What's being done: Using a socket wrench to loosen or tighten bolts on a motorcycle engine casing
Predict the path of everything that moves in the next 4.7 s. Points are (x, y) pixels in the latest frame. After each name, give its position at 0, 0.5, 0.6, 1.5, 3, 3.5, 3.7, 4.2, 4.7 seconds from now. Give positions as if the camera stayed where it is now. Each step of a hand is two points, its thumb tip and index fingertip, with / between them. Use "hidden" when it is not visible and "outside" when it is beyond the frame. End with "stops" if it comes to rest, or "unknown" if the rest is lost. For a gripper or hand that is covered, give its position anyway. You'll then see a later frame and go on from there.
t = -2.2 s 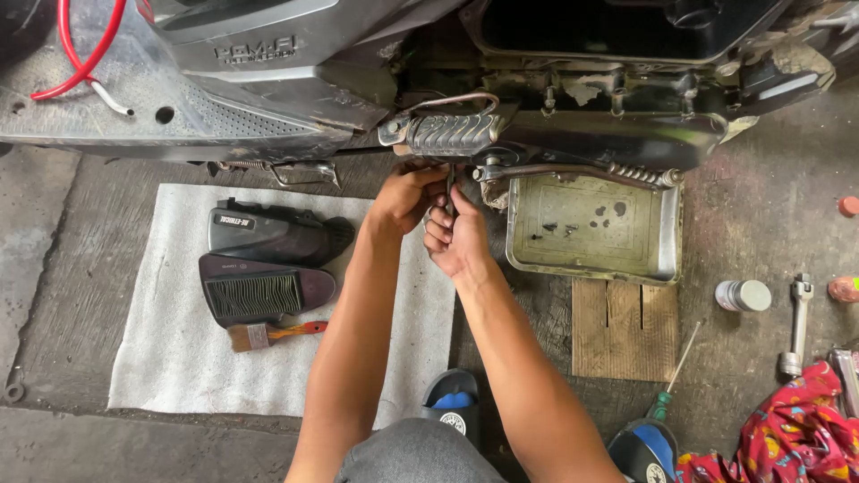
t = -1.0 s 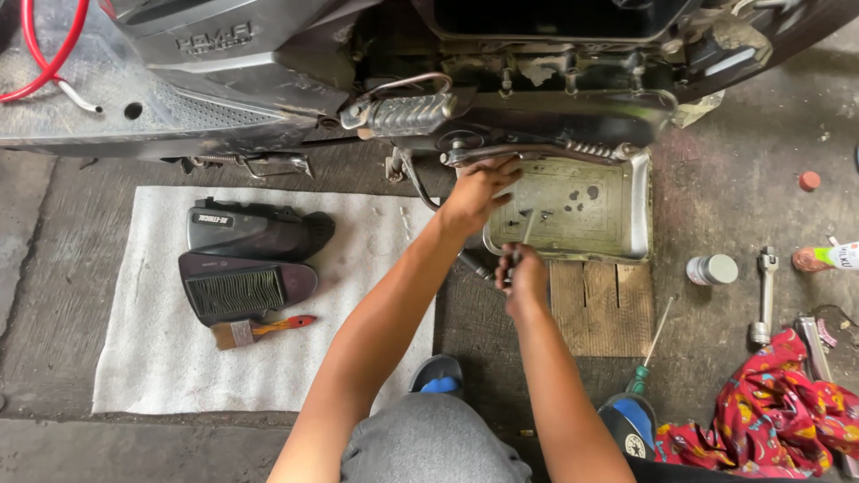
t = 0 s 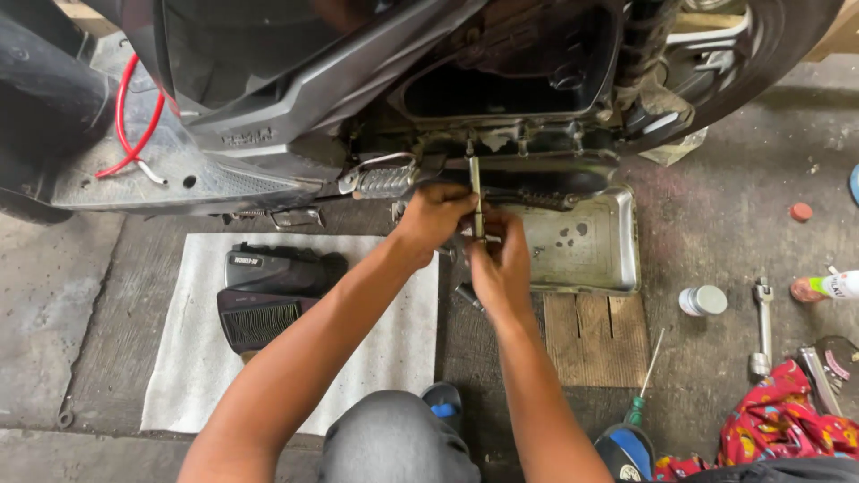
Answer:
silver deep socket with adapter: (476, 199) (475, 210) (470, 207) (464, 207) stops
left hand: (475, 197)/(479, 201) (481, 210)/(472, 211) (476, 208)/(468, 209) (479, 233)/(467, 226) (486, 227)/(470, 217) (478, 232)/(463, 218) (481, 222)/(472, 209) (475, 222)/(455, 212) (478, 222)/(463, 208)
right hand: (465, 233)/(480, 216) (465, 250)/(484, 240) (465, 251)/(479, 239) (475, 246)/(465, 253) (472, 251)/(448, 274) (476, 245)/(447, 262) (487, 246)/(448, 265) (467, 248)/(451, 266) (484, 242)/(453, 260)

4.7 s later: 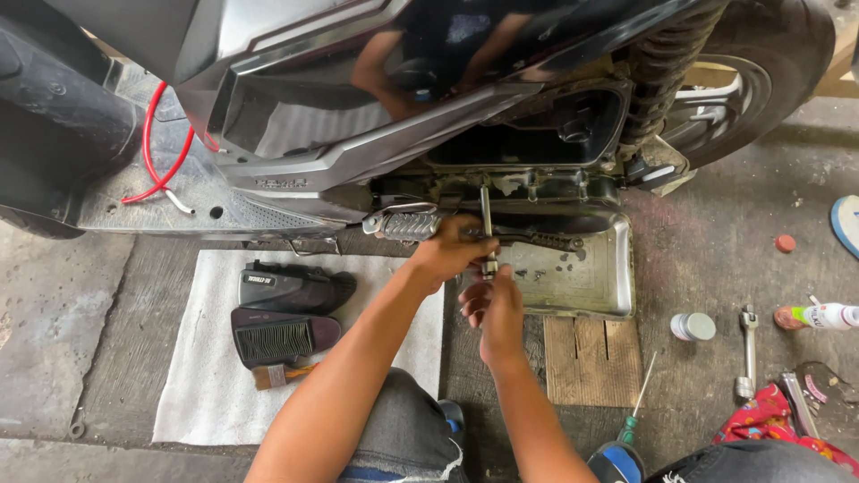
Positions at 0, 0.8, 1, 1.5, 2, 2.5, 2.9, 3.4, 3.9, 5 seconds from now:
silver deep socket with adapter: (487, 229) (489, 226) (485, 225) (486, 227) (477, 267) (493, 270) (498, 266) (494, 274) (474, 272) (652, 341)
long chrome breaker bar: (749, 353) (749, 353) (749, 353) (749, 353) (749, 353) (749, 353) (749, 353) (749, 353) (749, 353) (789, 361)
left hand: (505, 243)/(487, 226) (499, 229)/(479, 224) (500, 243)/(480, 228) (494, 241)/(502, 241) (488, 282)/(479, 279) (499, 261)/(501, 258) (497, 265)/(505, 255) (497, 277)/(498, 270) (479, 272)/(484, 262) (666, 343)/(668, 326)
right hand: (511, 264)/(477, 280) (506, 262)/(474, 280) (515, 262)/(487, 283) (484, 263)/(477, 280) (473, 301)/(454, 319) (492, 299)/(483, 307) (490, 292)/(495, 304) (484, 308)/(475, 318) (777, 354)/(779, 353) (788, 350)/(780, 367)

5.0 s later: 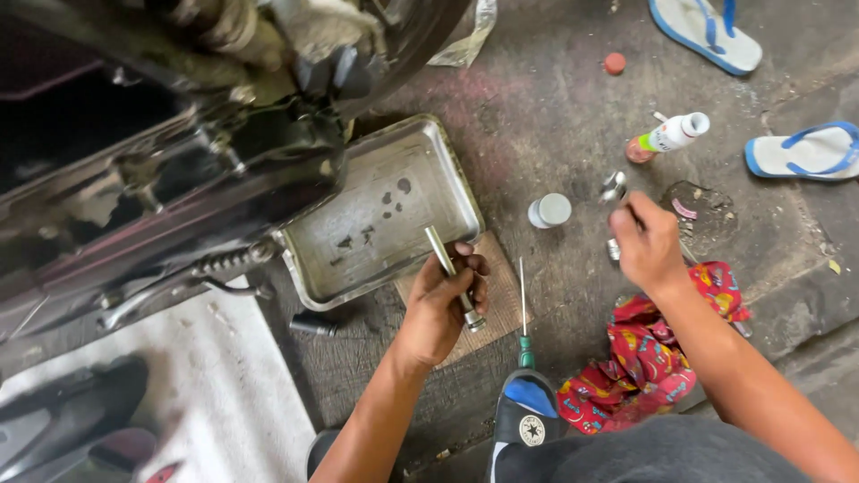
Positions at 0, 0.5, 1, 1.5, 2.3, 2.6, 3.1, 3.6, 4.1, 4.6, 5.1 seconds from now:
silver deep socket with adapter: (454, 278) (432, 290) (409, 285) (398, 285) (398, 291) (395, 295) (397, 280) (153, 260) (140, 265) (137, 256) (154, 235)
long chrome breaker bar: (625, 217) (565, 305) (550, 297) (537, 295) (525, 296) (526, 288) (536, 291) (393, 337) (347, 310) (261, 311) (268, 299)
left hand: (466, 274)/(467, 250) (450, 278)/(468, 301) (395, 255)/(414, 259) (386, 257)/(414, 271) (381, 276)/(415, 275) (385, 279)/(414, 297) (406, 286)/(433, 299) (176, 325)/(212, 282) (141, 294)/(188, 269) (134, 281)/(176, 263) (151, 254)/(205, 283)
right hand: (615, 209)/(615, 230) (495, 312)/(494, 302) (484, 360)/(489, 331) (463, 371)/(482, 336) (453, 389)/(481, 336) (455, 395)/(475, 335) (437, 361)/(480, 331) (451, 346)/(445, 322) (456, 296)/(475, 275) (374, 263)/(406, 231) (409, 263)/(427, 235)

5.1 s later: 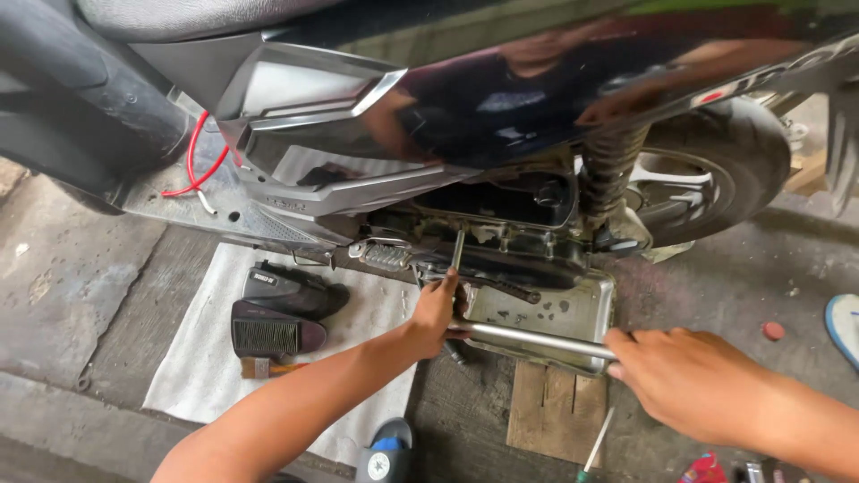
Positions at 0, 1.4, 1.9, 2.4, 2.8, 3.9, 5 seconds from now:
silver deep socket with adapter: (456, 260) (474, 290) (538, 280) (534, 285) (539, 283) (535, 283) (571, 301)
long chrome breaker bar: (550, 342) (575, 384) (696, 369) (696, 369) (697, 383) (581, 347) (712, 365)
left hand: (448, 268)/(460, 297) (475, 307)/(477, 335) (531, 298)/(542, 321) (516, 296)/(535, 313) (529, 306)/(534, 336) (545, 316)/(529, 331) (563, 321)/(572, 341)
right hand: (621, 369)/(634, 362) (639, 413)/(648, 418) (806, 383)/(828, 370) (794, 375)/(837, 379) (796, 400)/(835, 409) (612, 366)/(640, 375) (767, 378)/(821, 372)

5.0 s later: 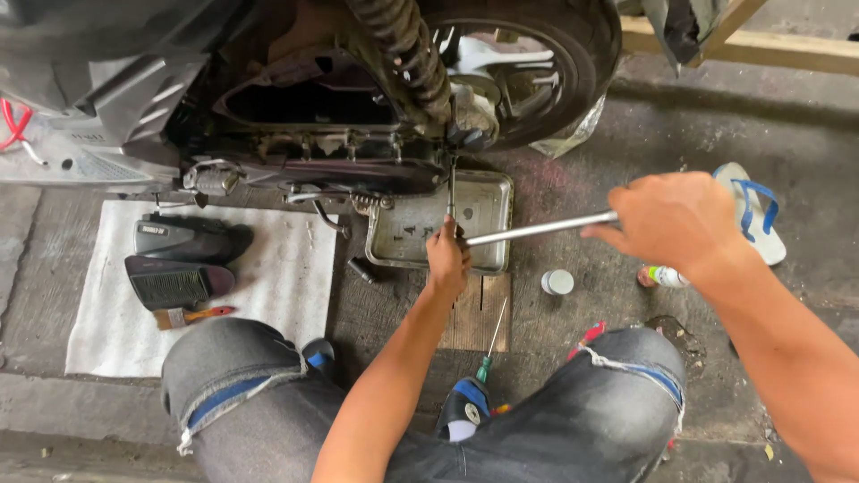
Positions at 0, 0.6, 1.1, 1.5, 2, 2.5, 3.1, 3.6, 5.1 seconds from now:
silver deep socket with adapter: (451, 197) (452, 195) (454, 200) (454, 198) (459, 200) (457, 219) (452, 209) (484, 222) (489, 211)
long chrome breaker bar: (550, 227) (533, 236) (529, 250) (552, 242) (536, 249) (537, 256) (541, 247) (574, 272) (603, 261)
left hand: (446, 218)/(455, 236) (449, 217)/(462, 235) (449, 219)/(462, 240) (453, 219)/(466, 238) (465, 224)/(464, 242) (463, 236)/(466, 252) (440, 211)/(457, 221) (441, 170)/(444, 171) (468, 189)/(474, 186)
right hand: (592, 228)/(638, 214) (595, 232)/(616, 233) (608, 238)/(608, 257) (622, 246)/(643, 242) (585, 254)/(594, 255) (603, 256)/(611, 259) (587, 246)/(606, 251) (622, 284)/(634, 273) (660, 282)/(672, 271)

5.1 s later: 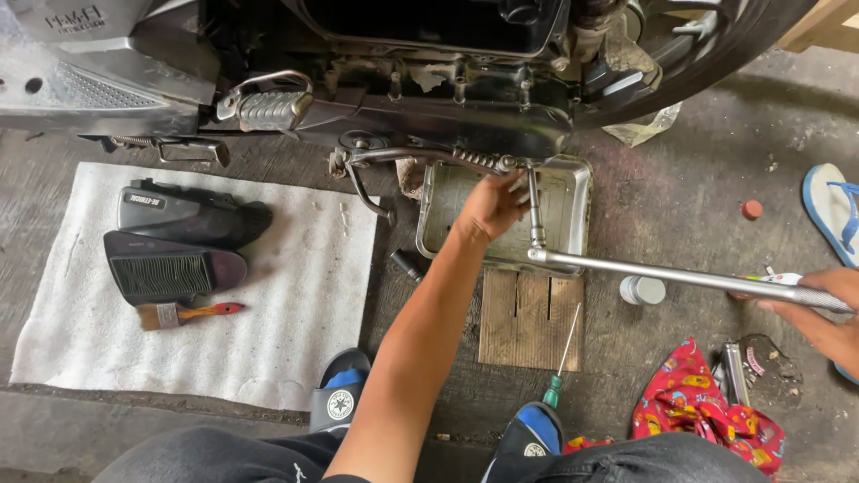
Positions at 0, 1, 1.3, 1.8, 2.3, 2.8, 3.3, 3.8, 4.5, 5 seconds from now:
silver deep socket with adapter: (534, 205) (521, 196) (516, 189) (510, 180) (507, 191) (510, 199) (505, 180) stops
long chrome breaker bar: (687, 278) (661, 272) (656, 263) (646, 239) (619, 256) (647, 252) (630, 224) (631, 221) (590, 243) (550, 259)
left hand: (514, 175)/(522, 171) (517, 171)/(522, 156) (508, 166)/(516, 153) (505, 154)/(506, 147) (500, 143)/(505, 145) (501, 142)/(504, 141) (501, 148)/(507, 152) (492, 169)/(510, 177) (505, 164)/(518, 175) (510, 171)/(515, 188)
right hand: (775, 310)/(792, 296) (734, 307)/(749, 285) (730, 293)/(753, 267) (719, 262)/(734, 239) (712, 276)/(726, 252) (730, 277)/(748, 259) (728, 234)/(769, 222) (722, 227)/(754, 221) (652, 256)/(675, 256) (587, 260)/(590, 262)

